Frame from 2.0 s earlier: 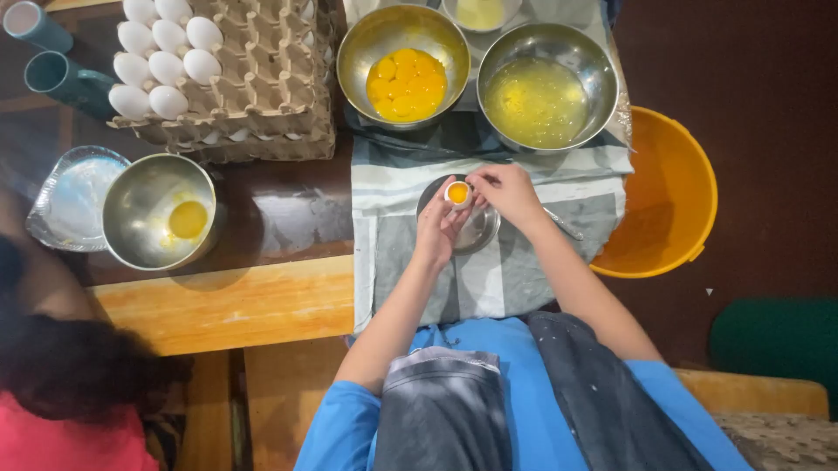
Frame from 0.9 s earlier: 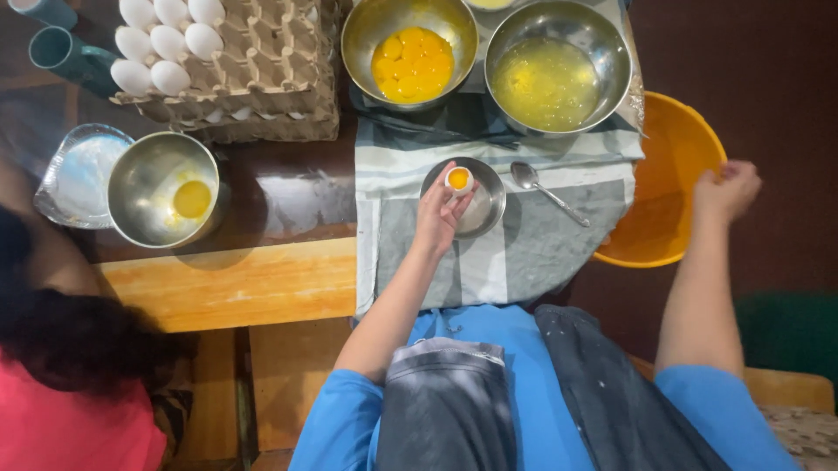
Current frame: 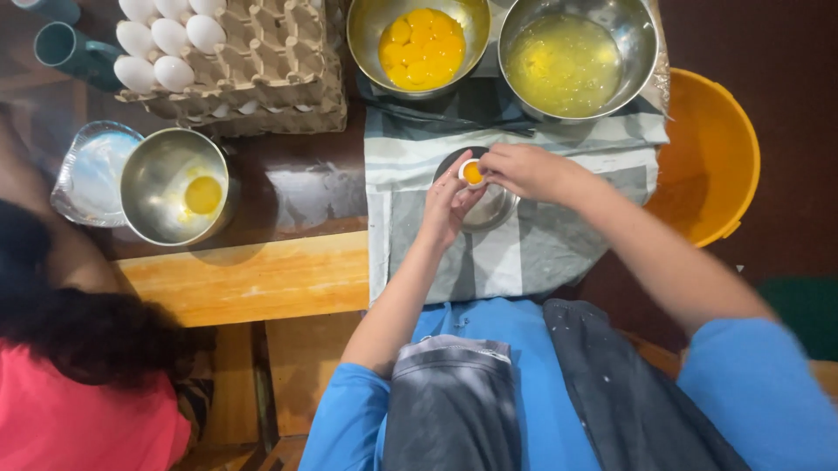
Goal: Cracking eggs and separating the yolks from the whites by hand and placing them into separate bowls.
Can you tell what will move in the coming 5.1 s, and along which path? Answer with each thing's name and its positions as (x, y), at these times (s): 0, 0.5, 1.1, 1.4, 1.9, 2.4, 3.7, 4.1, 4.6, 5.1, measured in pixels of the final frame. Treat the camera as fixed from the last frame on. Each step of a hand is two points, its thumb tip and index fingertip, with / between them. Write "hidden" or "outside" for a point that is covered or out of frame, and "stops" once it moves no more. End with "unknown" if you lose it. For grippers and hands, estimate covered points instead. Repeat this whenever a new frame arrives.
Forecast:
white egg with opened shell: (471, 173) (475, 177) (473, 171) (472, 170) (468, 171) (471, 172) (482, 165) (480, 144) (493, 122) (466, 163)
egg yolk: (473, 173) (475, 177) (473, 170) (472, 169) (468, 169) (471, 170) (467, 179) (464, 187) stops
tiny eggshell fragment: hidden hidden hidden (651, 145) (714, 159) hidden hidden hidden hidden hidden
left hand: (467, 181)/(468, 152) (470, 183)/(474, 156) (466, 177)/(471, 151) (465, 177)/(473, 152) (461, 176)/(467, 152) (463, 178)/(468, 154) (462, 153)/(476, 155) (462, 162)/(479, 163) (464, 164)/(481, 161) (457, 163)/(473, 164)
right hand: (485, 180)/(487, 172) (494, 180)/(495, 176) (494, 179)/(494, 175) (660, 141)/(658, 142) (722, 161)/(721, 164) (691, 147)/(686, 127) (492, 181)/(467, 160) (495, 155)/(461, 151) (497, 130)/(467, 131) (475, 170)/(448, 179)

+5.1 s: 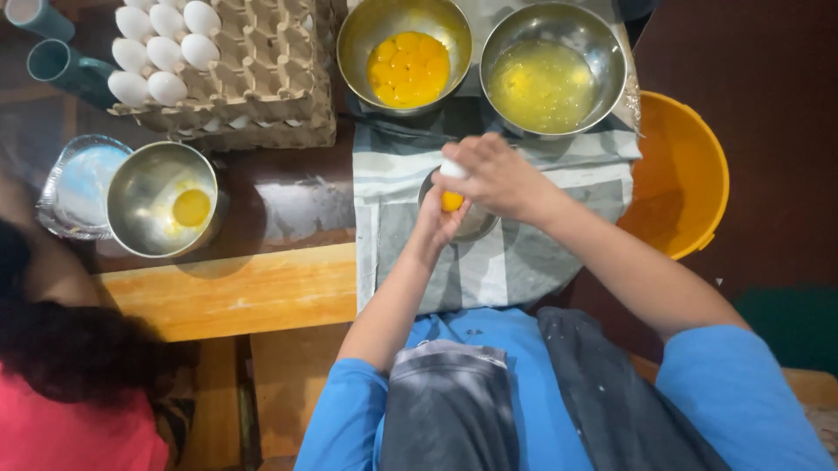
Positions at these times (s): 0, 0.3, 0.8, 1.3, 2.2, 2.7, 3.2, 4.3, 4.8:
white egg with opened shell: (453, 169) (457, 174) (472, 174) (641, 169) hidden hidden hidden hidden hidden
egg yolk: (452, 200) (454, 201) (459, 198) (454, 198) (457, 192) (462, 197) (464, 201) (475, 196) (481, 194)
left hand: (445, 173)/(461, 174) (452, 172)/(463, 176) (457, 175)/(462, 180) (453, 176)/(471, 172) (454, 169)/(473, 164) (451, 174)/(465, 170) (444, 178)/(463, 170) (430, 181)/(445, 176) (425, 183)/(438, 179)
right hand: (461, 176)/(436, 184) (459, 183)/(441, 185) (471, 193)/(457, 170) (625, 180)/(658, 158) (504, 175)/(491, 164) (488, 165)/(469, 159) (485, 170)/(466, 164) (487, 177)/(472, 170) (496, 175)/(480, 169)

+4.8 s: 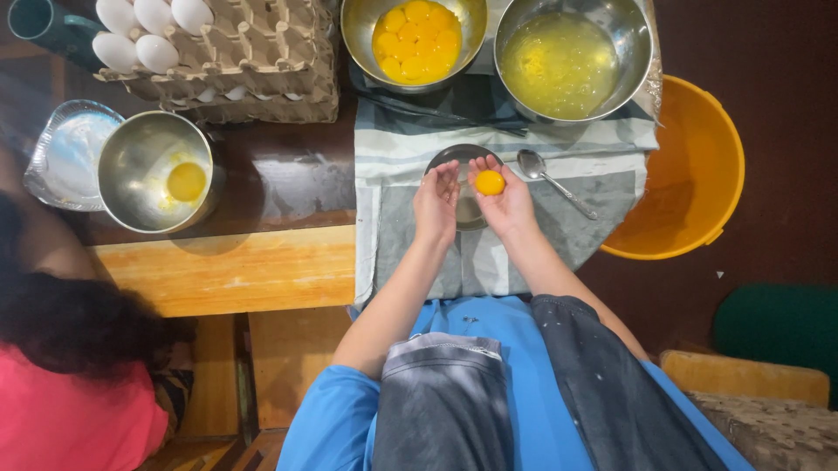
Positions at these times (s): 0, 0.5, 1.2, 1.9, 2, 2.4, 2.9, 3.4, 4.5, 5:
egg yolk: (488, 183) (489, 183) (490, 178) (492, 179) (492, 179) (493, 178) (495, 180) (498, 176) (489, 171) (465, 179)
left hand: (432, 170)/(446, 166) (451, 170)/(458, 164) (451, 163)/(455, 182) (463, 193)/(455, 177) (469, 199)/(462, 179) (448, 235)/(462, 203) (432, 221)/(424, 210) (455, 224)/(464, 179) (460, 163)/(481, 162) (459, 153)/(476, 155)
right hand: (505, 164)/(489, 157) (506, 166)/(487, 158) (508, 159)/(487, 152) (508, 164)/(489, 156) (508, 165)/(489, 156) (510, 164)/(491, 157) (511, 166)/(492, 158) (512, 165)/(495, 155) (508, 146)/(484, 145) (511, 129)/(483, 128)

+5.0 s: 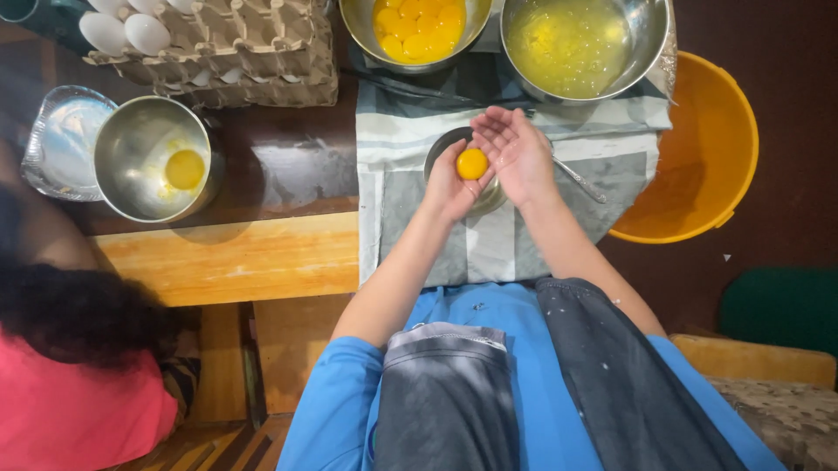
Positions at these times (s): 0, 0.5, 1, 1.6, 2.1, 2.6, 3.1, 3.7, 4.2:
egg yolk: (471, 164) (439, 162) (444, 164) outside hidden hidden hidden hidden hidden
white egg: (185, 4) (185, 4) (185, 4) (185, 4) (185, 4) (185, 4) (185, 4) (185, 4) outside
left hand: (465, 137)/(483, 139) (432, 139)/(454, 129) (439, 141)/(460, 134) outside outside outside (470, 219)/(479, 178) (407, 201)/(408, 180) outside
right hand: (520, 110)/(491, 110) (508, 162)/(510, 120) (489, 233)/(482, 183) (618, 181)/(587, 186) (615, 193)/(590, 198) (585, 191)/(562, 197) (496, 184)/(493, 147) (500, 172)/(505, 139) (506, 177)/(502, 144)

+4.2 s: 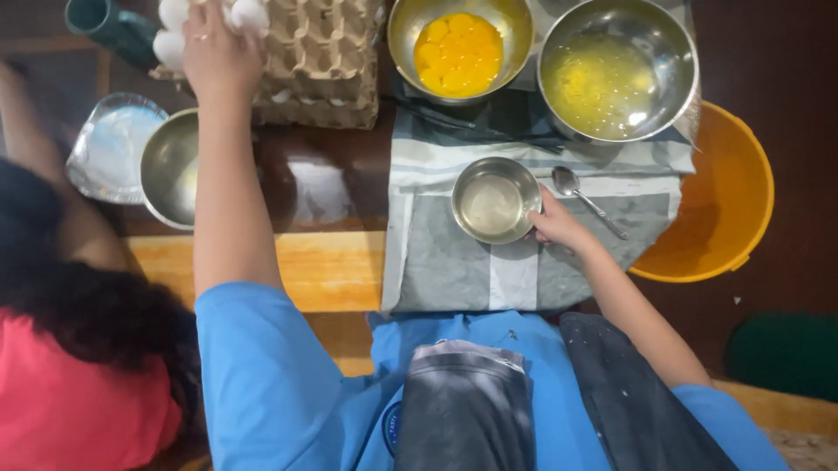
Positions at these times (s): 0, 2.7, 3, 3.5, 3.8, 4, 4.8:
small steel bowl: (496, 200) hidden (667, 3) (548, 135) (490, 190) stops
metal spoon: (585, 200) (585, 200) (585, 200) (585, 200) (585, 200) (585, 200) (572, 184)
white egg: (247, 17) (438, 199) (462, 189) (448, 185) (442, 188) (448, 190) (475, 173)
left hand: (242, 31)/outside (428, 191)/(437, 185) (449, 183)/(464, 176) (439, 181)/(446, 171) (439, 186)/(439, 172) (446, 187)/(444, 174) (474, 174)/(472, 155)

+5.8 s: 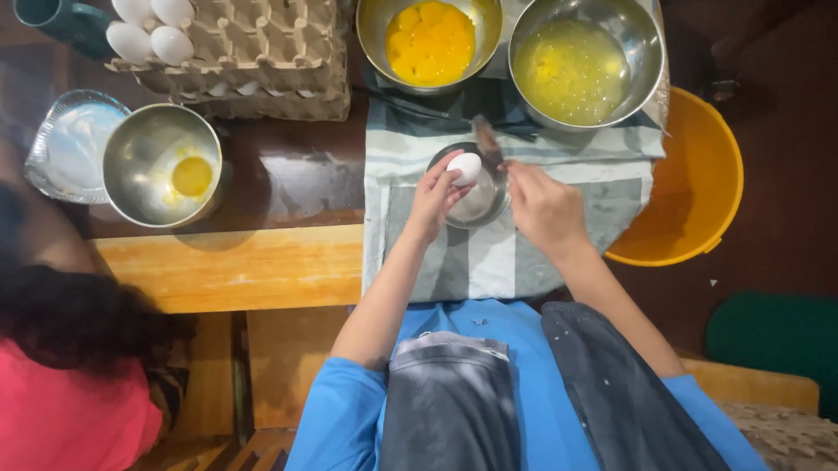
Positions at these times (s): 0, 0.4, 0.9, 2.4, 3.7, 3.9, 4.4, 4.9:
metal spoon: (498, 157) (490, 169) (545, 183) (558, 205) (558, 205) (558, 205) (558, 205) hidden
left hand: (460, 171)/(461, 152) (461, 173)/(464, 155) (460, 174)/(462, 152) (465, 185)/(467, 157) (454, 164)/(472, 157) stops
right hand: (509, 179)/(506, 172) (500, 192)/(498, 184) (555, 193)/(553, 186) (468, 187)/(454, 173) (487, 169)/(470, 138) (484, 167)/(464, 136) (494, 163)/(470, 123) (481, 160)/(475, 146)

